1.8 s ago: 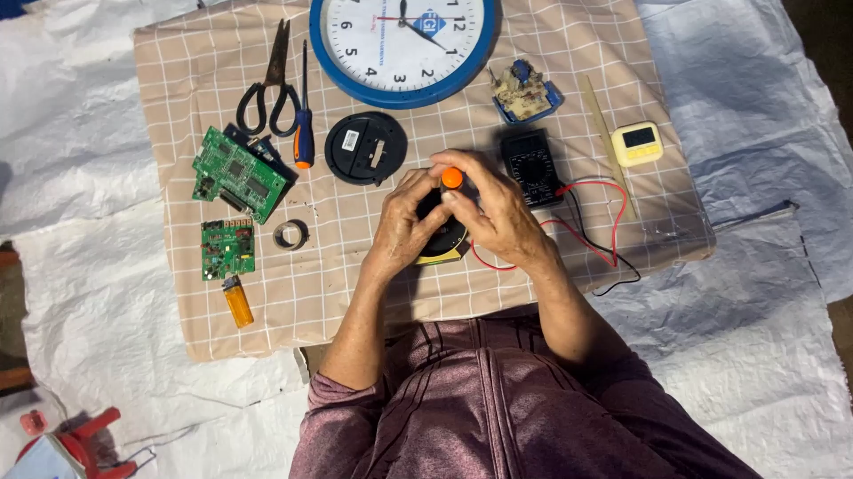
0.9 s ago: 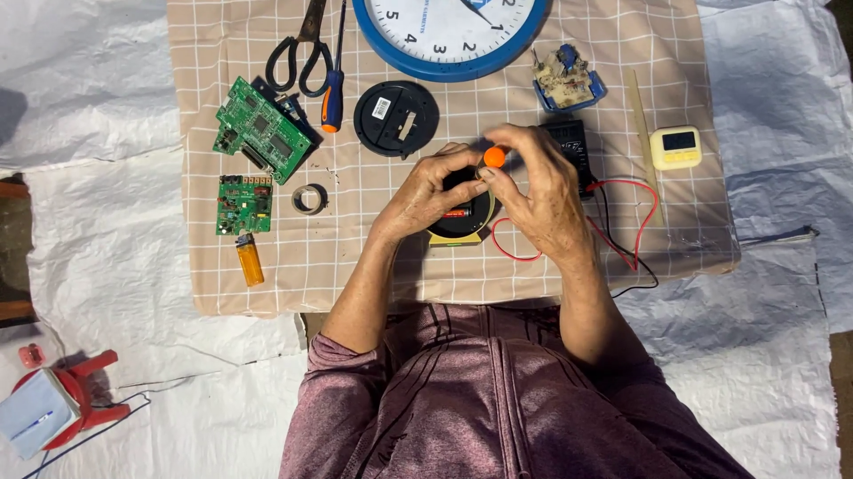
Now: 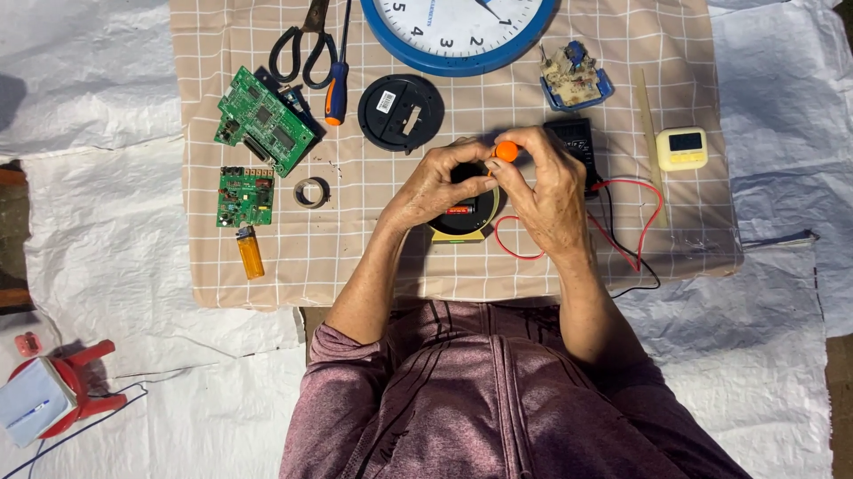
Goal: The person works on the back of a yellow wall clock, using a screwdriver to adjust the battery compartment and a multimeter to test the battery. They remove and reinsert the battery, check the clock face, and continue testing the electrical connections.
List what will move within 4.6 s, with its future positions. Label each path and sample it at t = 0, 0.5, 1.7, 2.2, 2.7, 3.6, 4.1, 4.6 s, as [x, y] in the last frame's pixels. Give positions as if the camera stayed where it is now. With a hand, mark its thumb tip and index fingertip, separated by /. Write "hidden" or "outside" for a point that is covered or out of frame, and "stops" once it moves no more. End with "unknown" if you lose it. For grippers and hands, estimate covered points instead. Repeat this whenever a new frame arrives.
orange and black screwdriver: [504, 153] [508, 157] [514, 161] [519, 166] [517, 170] [516, 171] [519, 170] [523, 172]
left hand: [494, 186]/[499, 171] [493, 186]/[502, 176] [410, 172]/[415, 157] [343, 216]/[342, 215] [292, 212]/[287, 204] [325, 186]/[292, 167] [289, 195]/[283, 190] [300, 193]/[291, 195]
right hand: [490, 158]/[496, 140] [495, 162]/[489, 132] [499, 169]/[499, 153] [521, 161]/[526, 141] [527, 170]/[537, 144] [525, 168]/[536, 143] [531, 165]/[540, 140] [533, 169]/[544, 144]

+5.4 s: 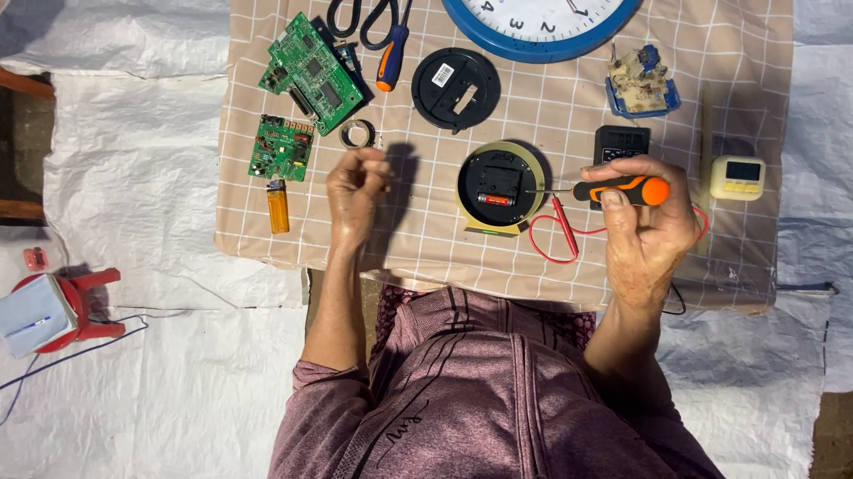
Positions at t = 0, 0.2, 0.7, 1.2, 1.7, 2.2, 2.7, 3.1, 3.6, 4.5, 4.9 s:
orange and black screwdriver: [596, 190] [601, 194] [613, 196] [618, 193] [625, 194] [596, 190] [587, 190] [591, 193] [596, 192] [540, 114] [533, 113]
left hand: [386, 166]/[384, 158] [433, 174]/[434, 160] [461, 166]/[458, 159] [479, 176]/[477, 169] [457, 164]/[455, 162] [376, 175]/[374, 177] [400, 186]/[397, 193] [444, 165]/[440, 165] [404, 166]/[408, 166] [499, 238]/[483, 193] [499, 239]/[468, 180]
right hand: [606, 191]/[626, 166] [606, 195]/[627, 168] [615, 188]/[622, 171] [616, 189]/[621, 172] [625, 191]/[631, 173] [608, 192]/[629, 169] [602, 190]/[624, 170] [606, 193]/[628, 173] [607, 191]/[630, 170] [512, 102]/[528, 88] [511, 110]/[525, 96]

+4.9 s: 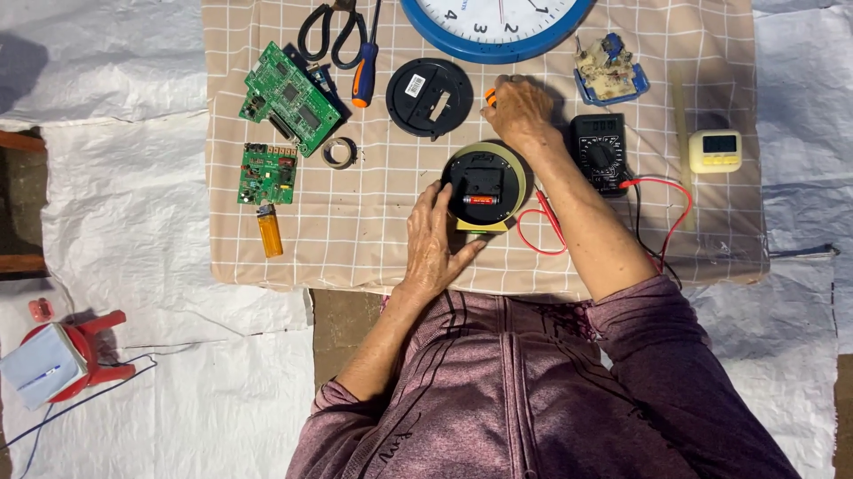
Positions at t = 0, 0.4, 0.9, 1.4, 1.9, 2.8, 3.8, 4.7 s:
yellow round clock: [485, 185] [484, 190] [489, 191] [488, 199] [491, 208] [501, 227] [499, 221] [490, 219]
orange and black screwdriver: [507, 112] [527, 127] stops
left hand: [488, 241]/[449, 186] [482, 244]/[441, 181] [463, 223]/[438, 175] [449, 210]/[450, 172] [454, 222]/[459, 172] [485, 240]/[478, 220] [494, 235]/[471, 190] [460, 208]/[465, 206]
right hand: [487, 109]/[500, 93] [507, 158]/[511, 147] [520, 165]/[516, 162] [521, 159]/[511, 157] [528, 177]/[513, 146] [571, 204]/[547, 156] [526, 220]/[531, 163] [589, 203]/[542, 154]

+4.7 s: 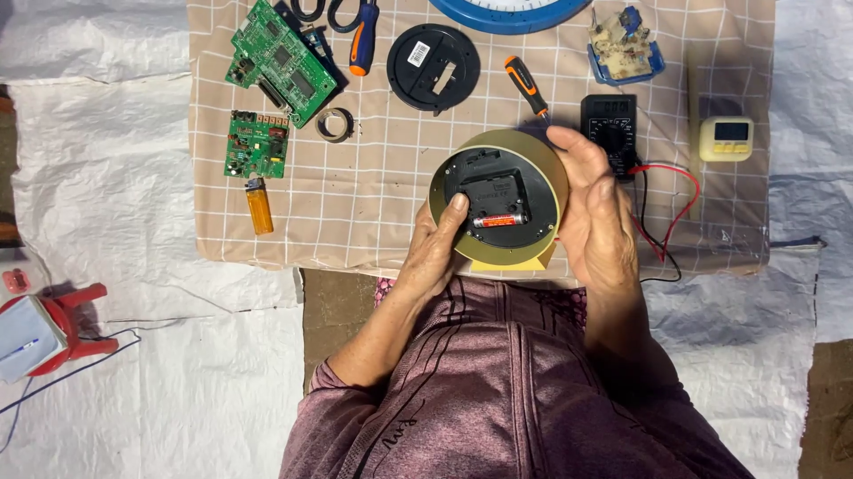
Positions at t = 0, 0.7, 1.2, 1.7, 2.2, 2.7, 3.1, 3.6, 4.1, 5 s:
yellow round clock: [498, 198] [510, 197] [505, 194] [510, 197] [511, 205] [507, 199] [510, 182] [505, 168] [514, 149] [496, 155]
left hand: [463, 186]/[466, 185] [474, 199]/[467, 164] [469, 192]/[471, 167] [476, 194]/[477, 167] [474, 208]/[469, 166] [474, 200]/[460, 157] [482, 217]/[453, 177] [519, 221]/[497, 173] [512, 206]/[498, 157] [465, 194]/[463, 175]
right hand: [607, 184]/[555, 130] [605, 177]/[557, 128] [606, 182]/[562, 125] [557, 227]/[559, 131] [539, 239]/[561, 149] [540, 220]/[559, 142] [545, 188]/[566, 131] [530, 188]/[565, 131] [511, 194]/[569, 137] [470, 221]/[483, 193]

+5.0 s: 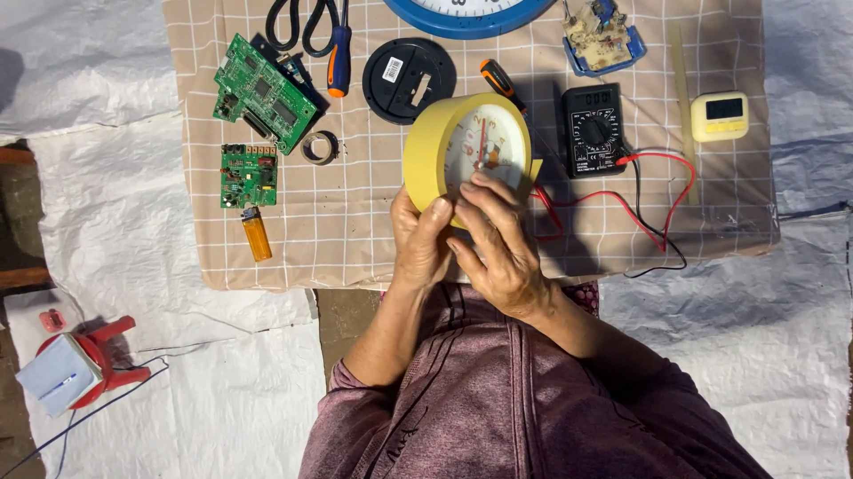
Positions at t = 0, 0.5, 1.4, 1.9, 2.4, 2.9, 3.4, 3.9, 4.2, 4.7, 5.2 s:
yellow round clock: [468, 158] [448, 159] [458, 169] [443, 154] [441, 151] [429, 165] [431, 161] [440, 162] [444, 167] [455, 164] [453, 165]
left hand: [444, 200]/[441, 181] [417, 192]/[418, 169] [429, 197]/[431, 178] [473, 191]/[449, 149] [495, 189]/[470, 138] [480, 191]/[444, 143] [466, 186]/[433, 141] [403, 147]/[396, 133] [411, 164]/[414, 151] [424, 185]/[416, 166] [434, 184]/[425, 152]
right hand: [447, 228]/[455, 200] [525, 178]/[525, 143] [519, 175]/[524, 130] [480, 214]/[481, 160] [472, 190]/[490, 135] [455, 172]/[464, 140] [475, 153]/[470, 139] [473, 150]/[478, 128] [473, 141]/[463, 124] [466, 123]/[459, 123] [475, 129]/[462, 110]

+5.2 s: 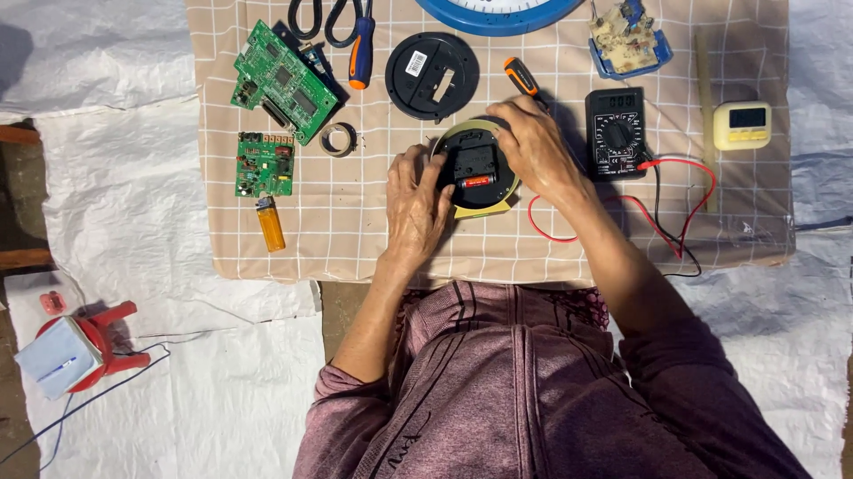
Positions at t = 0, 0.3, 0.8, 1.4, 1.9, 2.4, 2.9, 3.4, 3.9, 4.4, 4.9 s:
red multimeter probe: [558, 201] [558, 201] [558, 201] [558, 201] [558, 201] [558, 201] [558, 201] [558, 201] [557, 192] [559, 197] [528, 169]
left hand: [453, 185]/[447, 152] [461, 186]/[453, 153] [457, 182]/[454, 155] [427, 179]/[422, 166] [352, 178]/[352, 173] [377, 166]/[376, 157] [426, 185]/[410, 168] [427, 188]/[414, 171] [431, 190]/[420, 174] [430, 192]/[420, 176] [466, 201]/[422, 154]
right hand: [497, 131]/[484, 111] [508, 160]/[497, 149] [510, 165]/[497, 160] [534, 131]/[527, 111] [541, 160]/[533, 140] [550, 151]/[542, 135] [523, 89]/[538, 73] [518, 90]/[535, 71] [559, 211]/[571, 207] [563, 214]/[567, 209] [543, 176]/[538, 161]

